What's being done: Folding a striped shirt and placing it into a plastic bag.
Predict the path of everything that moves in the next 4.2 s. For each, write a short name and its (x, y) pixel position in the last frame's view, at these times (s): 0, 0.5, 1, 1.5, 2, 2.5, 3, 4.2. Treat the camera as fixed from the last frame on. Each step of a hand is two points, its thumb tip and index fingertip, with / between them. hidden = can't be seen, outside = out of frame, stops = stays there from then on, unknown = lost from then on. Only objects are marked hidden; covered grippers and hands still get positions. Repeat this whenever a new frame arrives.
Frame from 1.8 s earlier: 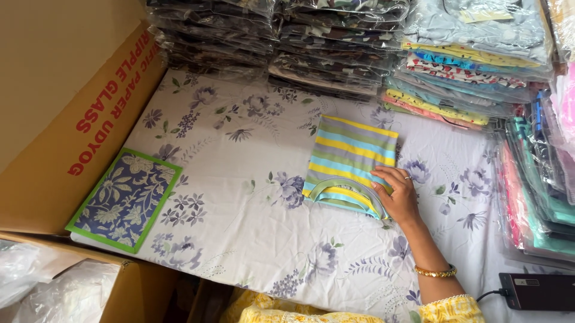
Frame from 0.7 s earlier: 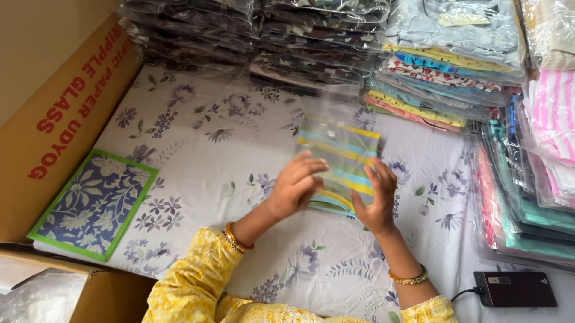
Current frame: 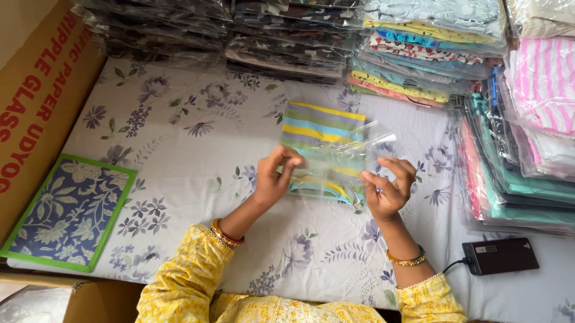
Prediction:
folded striped shirt: (322, 151) (322, 151) (322, 151) (322, 151) (322, 151) (322, 151) (318, 152) (372, 154)
clear plastic bag: (340, 157) (274, 158) (262, 136) (285, 162) (301, 173) (231, 151) (236, 156) (245, 163)
left hand: (298, 157)/(296, 160) (190, 107)/(186, 106) (187, 128)/(182, 115) (249, 151)/(264, 142) (247, 193)/(242, 168) (196, 145)/(187, 102) (202, 144)/(194, 107) (207, 144)/(202, 114)
right hand: (360, 173)/(364, 174) (357, 166)/(359, 169) (349, 172)/(346, 170) (358, 162)/(360, 163) (353, 138)/(355, 118) (348, 139)/(357, 119) (345, 156)/(361, 132) (393, 165)/(393, 130)

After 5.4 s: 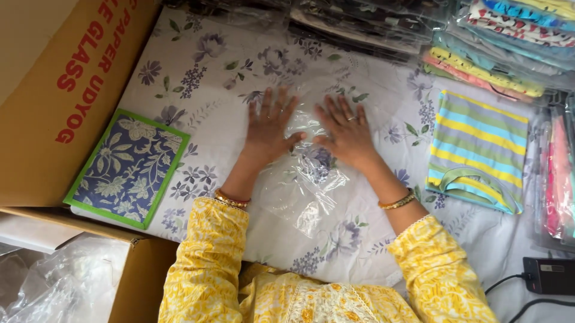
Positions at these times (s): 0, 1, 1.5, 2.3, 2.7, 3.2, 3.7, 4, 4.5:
clear plastic bag: (307, 157) (307, 160) (294, 134) (290, 130) stops
left hand: (302, 133)/(294, 95) (319, 177)/(315, 142) (264, 133)/(275, 102) (307, 137)/(310, 108) (265, 122)/(257, 92) (340, 123)/(342, 100) (266, 72)/(251, 42) (305, 152)/(311, 121) (251, 135)/(236, 103)
right hand: (311, 141)/(315, 107) (317, 142)/(320, 111) (321, 142)/(333, 121) (307, 160)/(310, 126) (308, 160)/(310, 126) (307, 159)/(314, 127) (307, 161)/(309, 127) stops

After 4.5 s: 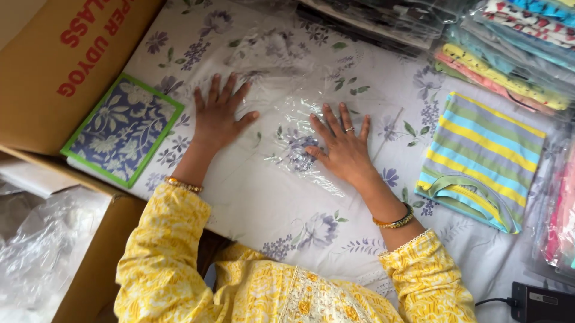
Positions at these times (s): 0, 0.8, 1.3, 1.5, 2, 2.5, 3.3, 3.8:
folded striped shirt: (482, 161) (482, 161) (482, 161) (482, 161) (482, 161) (490, 144) (501, 151) (491, 152)
left hand: (256, 115)/(246, 82) (256, 114)/(246, 80) (293, 118)/(306, 86) (354, 134)/(375, 117) (432, 148)/(448, 133) (443, 152)/(438, 121) (483, 155)/(492, 134) (379, 116)/(381, 77)
right hand: (307, 150)/(313, 116) (296, 207)/(285, 168) (310, 188)/(304, 159) (408, 129)/(415, 115) (514, 162)/(556, 144) (500, 163)/(547, 143) (489, 148)/(511, 133) (485, 167)/(502, 137)

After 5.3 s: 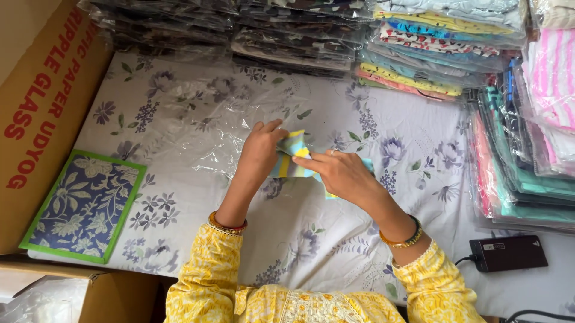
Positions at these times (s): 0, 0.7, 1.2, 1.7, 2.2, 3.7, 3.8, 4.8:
folded striped shirt: (310, 163) (304, 154) (296, 157) (305, 156) (310, 156) (315, 158) (315, 158) (302, 150)
clear plastic bag: (232, 135) (271, 141) (275, 146) (282, 155) (291, 155) stops
left hand: (271, 147)/(286, 131) (313, 169)/(345, 152) (348, 193)/(388, 184) (279, 129)/(278, 109) (271, 129)/(270, 112) (273, 127)/(271, 114) (274, 127)/(271, 115) (358, 227)/(365, 193)
right hand: (320, 169)/(296, 159) (320, 165)/(318, 160) (324, 172)/(318, 155) (334, 158)/(313, 144) (328, 192)/(320, 164) (309, 187)/(295, 156) (311, 188)/(299, 154) (295, 193)/(283, 162)

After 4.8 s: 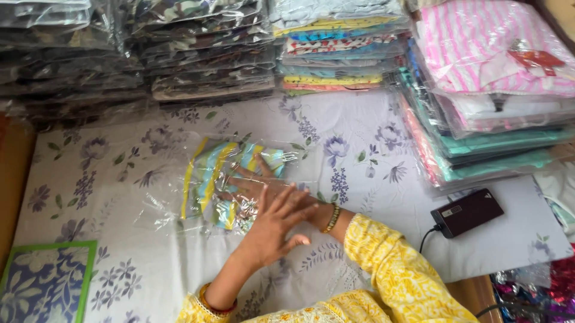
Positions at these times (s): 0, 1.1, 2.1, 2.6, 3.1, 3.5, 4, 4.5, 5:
folded striped shirt: (234, 182) (237, 183) (205, 184) (209, 184) (206, 176) (222, 173) (192, 189) (253, 182) (256, 183)
clear plastic bag: (229, 187) (212, 195) (196, 187) (191, 189) (189, 186) (205, 188) (187, 189) (240, 195) (259, 194)
left hand: (310, 239)/(311, 203) (298, 260)/(296, 229) (271, 238)/(288, 204) (288, 237)/(288, 211) (264, 219)/(267, 188) (272, 228)/(279, 191) (254, 187)/(255, 176) (316, 222)/(321, 196) (188, 163)/(180, 153)
right hand: (253, 221)/(231, 195) (237, 228)/(207, 208) (208, 215)/(180, 194) (205, 218)/(175, 200) (190, 219)/(162, 193) (194, 203)/(176, 170) (208, 199)/(197, 166) (221, 206)/(213, 176) (216, 209)/(208, 179)

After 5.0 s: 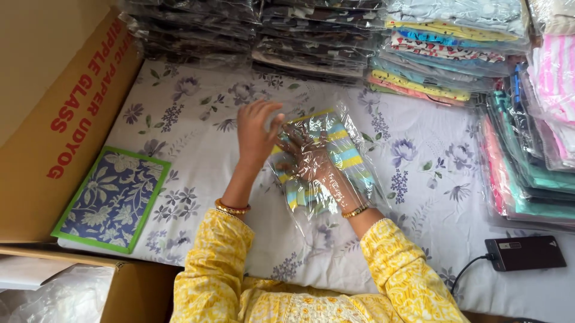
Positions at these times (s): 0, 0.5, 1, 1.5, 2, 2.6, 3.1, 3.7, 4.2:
folded striped shirt: (322, 160) (323, 149) (306, 153) (304, 143) (304, 140) (309, 143) (308, 144) (329, 134) (329, 134)
clear plastic bag: (323, 170) (320, 163) (310, 163) (308, 158) (311, 157) (318, 162) (319, 162) (327, 158) (330, 158)
left hand: (285, 119)/(281, 108) (251, 115)/(249, 106) (250, 113)/(249, 106) (250, 113)/(249, 107) (250, 111)/(247, 104) (287, 150)/(279, 118) (297, 181)/(290, 152) (290, 165)/(289, 136) (291, 231)/(316, 214)
right hand: (281, 171)/(280, 143) (281, 157)/(286, 132) (278, 162)/(273, 141) (274, 158)/(271, 130) (278, 165)/(274, 140) (360, 229)/(352, 198) (368, 163)/(372, 146) (387, 173)/(389, 156) (332, 285)/(320, 270)

